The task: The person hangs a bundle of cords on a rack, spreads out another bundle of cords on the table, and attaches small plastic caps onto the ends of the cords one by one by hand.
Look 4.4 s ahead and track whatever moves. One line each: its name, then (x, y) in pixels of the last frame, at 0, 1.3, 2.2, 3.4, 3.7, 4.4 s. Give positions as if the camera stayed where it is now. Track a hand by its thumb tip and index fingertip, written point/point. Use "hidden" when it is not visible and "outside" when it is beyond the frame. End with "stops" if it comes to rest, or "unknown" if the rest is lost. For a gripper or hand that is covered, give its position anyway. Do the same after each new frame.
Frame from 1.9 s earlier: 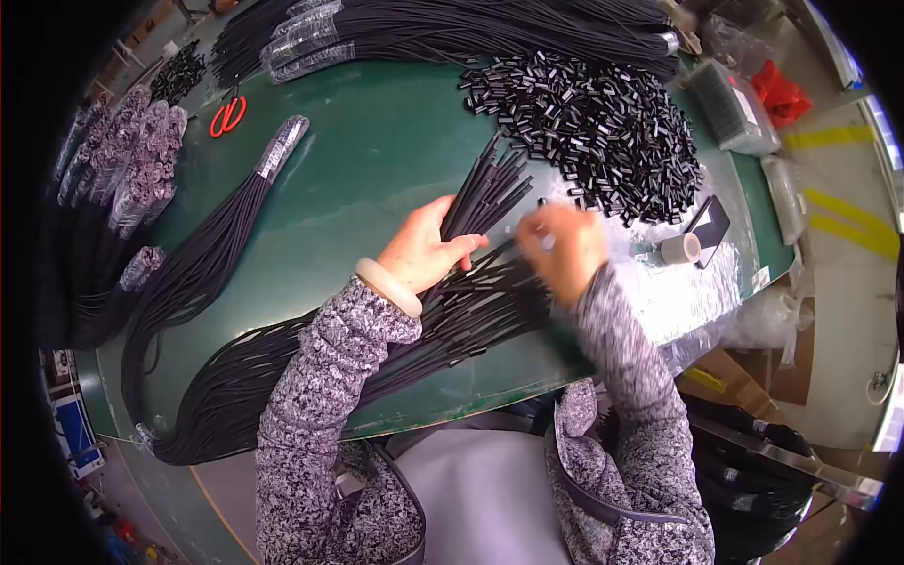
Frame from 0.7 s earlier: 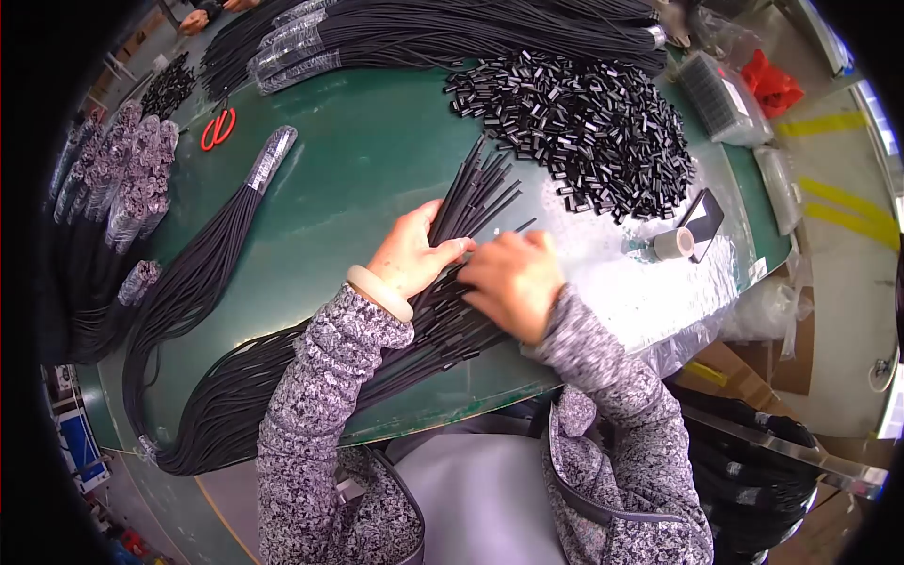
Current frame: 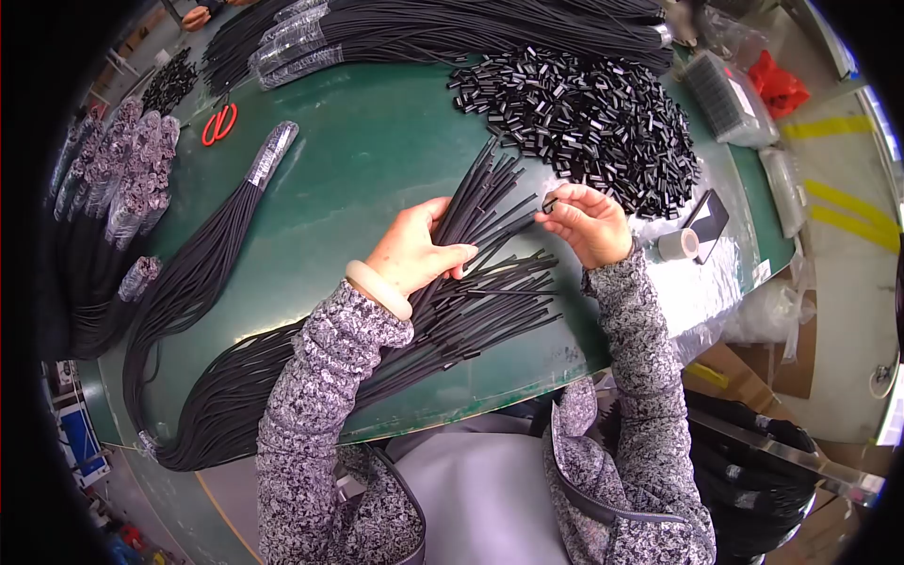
bundle of black cords with loose ends: (452, 232) (451, 232) (441, 223) (446, 228) (418, 204) (464, 256)
left hand: (469, 254)/(475, 217) (465, 254)/(470, 218) (458, 239)/(461, 209) (460, 247)/(464, 216) (438, 220)/(441, 184) (468, 264)/(466, 208)
right hand: (557, 210)/(555, 198) (573, 213)/(568, 195) (515, 235)/(514, 228) (491, 245)/(484, 241) (407, 317)/(406, 295) (464, 265)/(448, 233)

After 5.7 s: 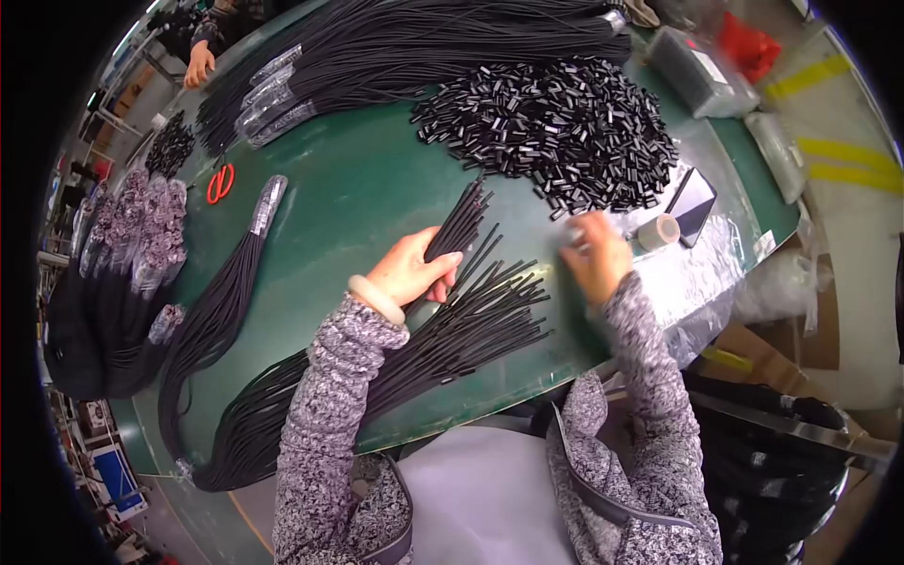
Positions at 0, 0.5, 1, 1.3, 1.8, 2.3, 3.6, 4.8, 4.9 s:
bundle of black cords with loose ends: (444, 246) (424, 249) (425, 257) (417, 261) (412, 260) (416, 262) (397, 248) stops
small black plastic cap: hidden (529, 230) (514, 237) (504, 241) (488, 247) (472, 262) hidden hidden hidden
left hand: (456, 262)/(459, 254) (431, 265)/(433, 263) (433, 277)/(435, 271) (428, 281)/(428, 273) (427, 279)/(420, 277) (429, 281)/(423, 279) (415, 260)/(409, 265) stops
right hand: (561, 254)/(558, 234) (539, 226)/(533, 216) (519, 237)/(518, 234) (517, 240)/(511, 230) (497, 256)/(486, 244) (482, 263)/(473, 258) (489, 221)/(474, 217) (492, 203)/(485, 197) (493, 207)/(485, 202)

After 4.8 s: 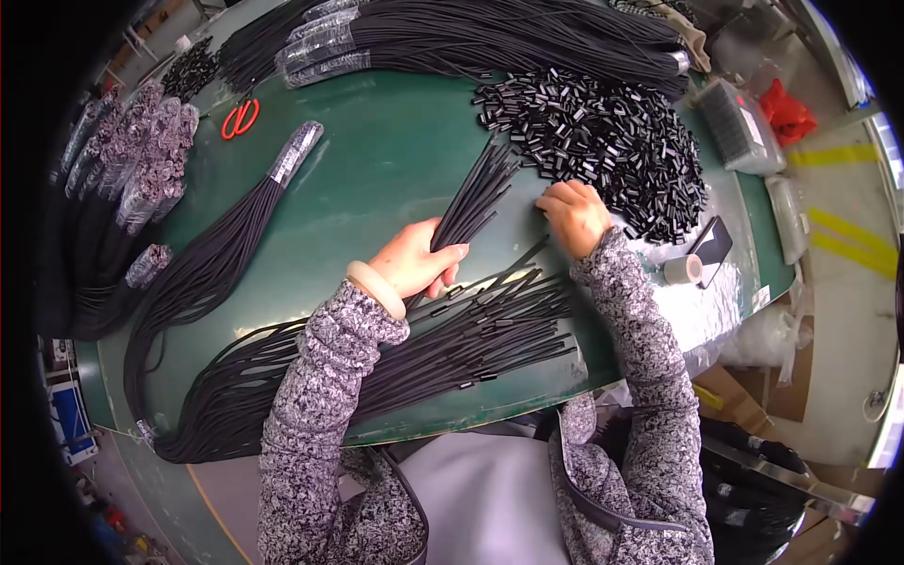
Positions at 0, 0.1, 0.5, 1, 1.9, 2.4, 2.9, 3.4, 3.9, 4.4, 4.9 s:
bundle of black cords with loose ends: (451, 236) (449, 237) (453, 243) (463, 255) (445, 246) (452, 255) (435, 238) (446, 243) (447, 245) (448, 245) (456, 254)
small black plastic cap: hidden hidden hidden hidden (572, 234) (533, 250) hidden hidden hidden hidden hidden
small black plastic cap: hidden hidden hidden hidden hidden hidden hidden (547, 227) (526, 229) (530, 231) (540, 248)
left hand: (464, 251)/(460, 256) (463, 251)/(458, 255) (469, 261)/(461, 262) (474, 274)/(465, 275) (467, 261)/(462, 262) (469, 273)/(464, 274) (457, 242)/(455, 242) (466, 259)/(466, 255) (467, 260)/(468, 256) (466, 260)/(467, 257) (470, 274)/(471, 270)
right hand: (548, 208)/(542, 200) (547, 212)/(541, 205) (540, 238)/(537, 226) (528, 254)/(523, 249) (579, 237)/(570, 222) (539, 258)/(531, 242) (473, 285)/(472, 286) (548, 236)/(543, 219) (532, 236)/(527, 225) (529, 241)/(527, 222) (546, 250)/(539, 236)

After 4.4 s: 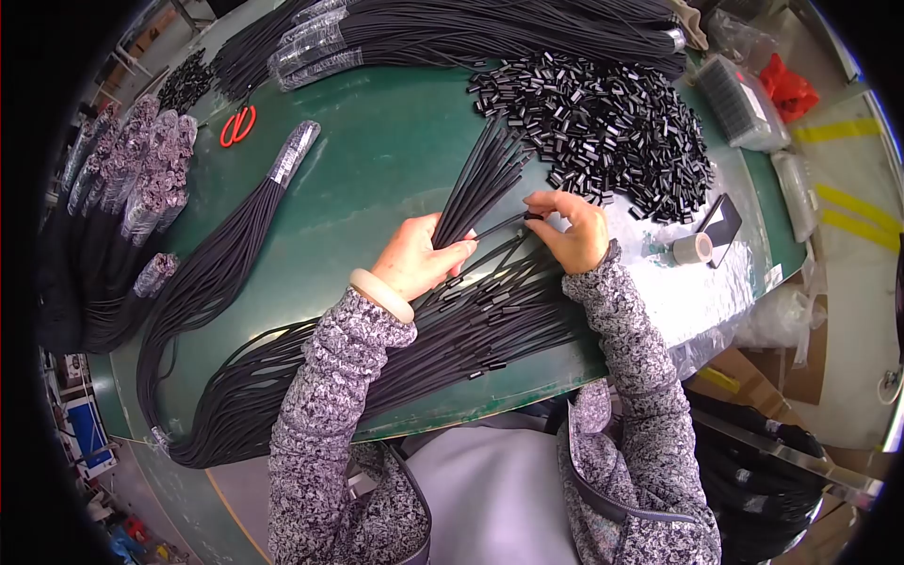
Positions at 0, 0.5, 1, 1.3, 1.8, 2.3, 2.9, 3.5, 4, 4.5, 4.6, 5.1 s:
small black plastic cap: (533, 215) (543, 231) (554, 234) (549, 239) hidden hidden hidden hidden hidden hidden hidden hidden
small black plastic cap: hidden hidden hidden hidden hidden (567, 195) (545, 222) (534, 231) (527, 233) hidden hidden hidden
left hand: (468, 247)/(469, 244) (473, 261)/(474, 257) (470, 261)/(472, 258) (474, 261)/(472, 258) (462, 243)/(463, 240) (470, 242)/(470, 243) (474, 251)/(469, 255) (473, 255)/(469, 259) (471, 258)/(467, 261) (454, 228)/(455, 229) (460, 227)/(463, 227) (471, 236)/(472, 236)
right hand: (532, 226)/(528, 206) (550, 233)/(541, 219) (555, 244)/(549, 233) (551, 244)/(546, 238) (465, 295)/(456, 288) (576, 201)/(568, 193) (550, 230)/(540, 216) (541, 235)/(535, 228) (540, 237)/(530, 232) (461, 294)/(459, 295) (499, 262)/(501, 263) (571, 202)/(565, 192)

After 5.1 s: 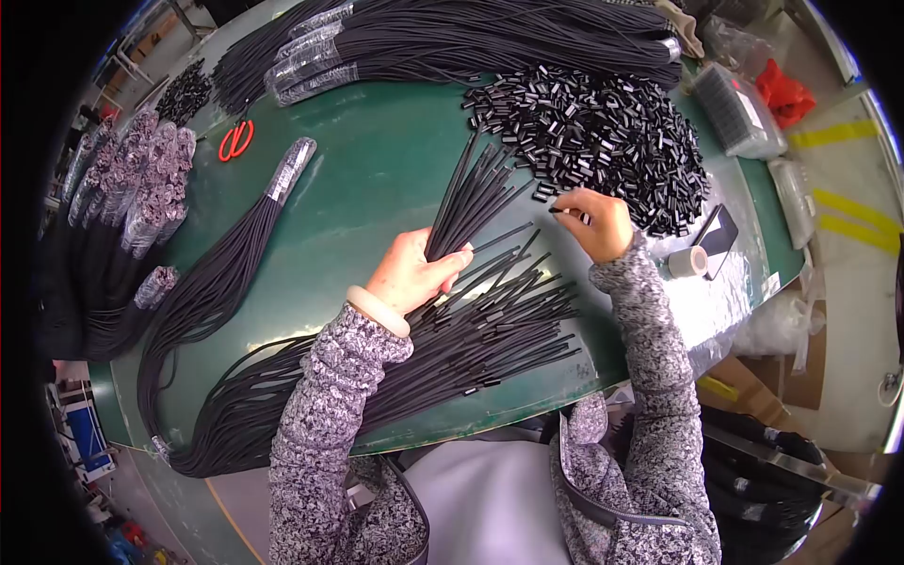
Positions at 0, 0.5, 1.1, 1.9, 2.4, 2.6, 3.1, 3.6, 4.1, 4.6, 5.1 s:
small black plastic cap: (557, 210) (541, 235) hidden hidden hidden hidden hidden hidden hidden hidden hidden
small black plastic cap: hidden hidden hidden hidden hidden hidden hidden (542, 207) (540, 220) (549, 230) (542, 244)
right hand: (564, 219)/(558, 209) (543, 241)/(536, 232) (490, 271)/(487, 268) (565, 202)/(557, 192) (568, 207)/(558, 199) (565, 217)/(556, 210) (509, 242)/(509, 242) (553, 209)/(544, 198) (542, 232)/(535, 219) (550, 236)/(540, 227) (543, 246)/(538, 242)

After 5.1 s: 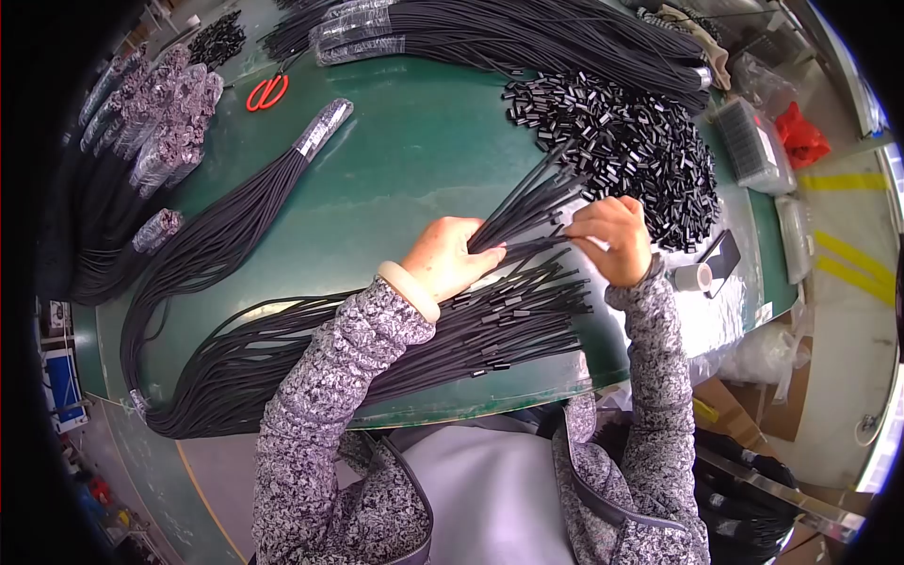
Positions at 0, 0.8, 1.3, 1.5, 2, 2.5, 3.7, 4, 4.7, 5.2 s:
bundle of black cords with loose ends: (486, 237) (477, 227) (479, 230) (478, 231) (465, 220) (475, 221) (486, 238) (481, 236) (473, 221) (475, 224)
small black plastic cap: (554, 219) (564, 220) (567, 230) (569, 236) hidden hidden hidden hidden hidden hidden
small black plastic cap: hidden hidden hidden hidden hidden (581, 208) (580, 229) (549, 243) hidden hidden
small black plastic cap: hidden hidden hidden hidden hidden hidden hidden hidden (560, 206) (573, 220)
left hand: (494, 251)/(487, 252) (492, 241)/(486, 244) (494, 244)/(487, 247) (494, 246)/(487, 248) (485, 231)/(483, 231) (494, 232)/(496, 230) (495, 254)/(486, 257) (497, 251)/(492, 254) (493, 233)/(493, 234) (491, 238)/(491, 237)
right hand: (570, 240)/(568, 235) (569, 228)/(561, 214) (567, 239)/(561, 227) (571, 245)/(566, 234) (485, 268)/(486, 266) (593, 211)/(588, 201) (584, 236)/(578, 228) (557, 245)/(551, 239) (568, 212)/(559, 200) (576, 228)/(568, 217)

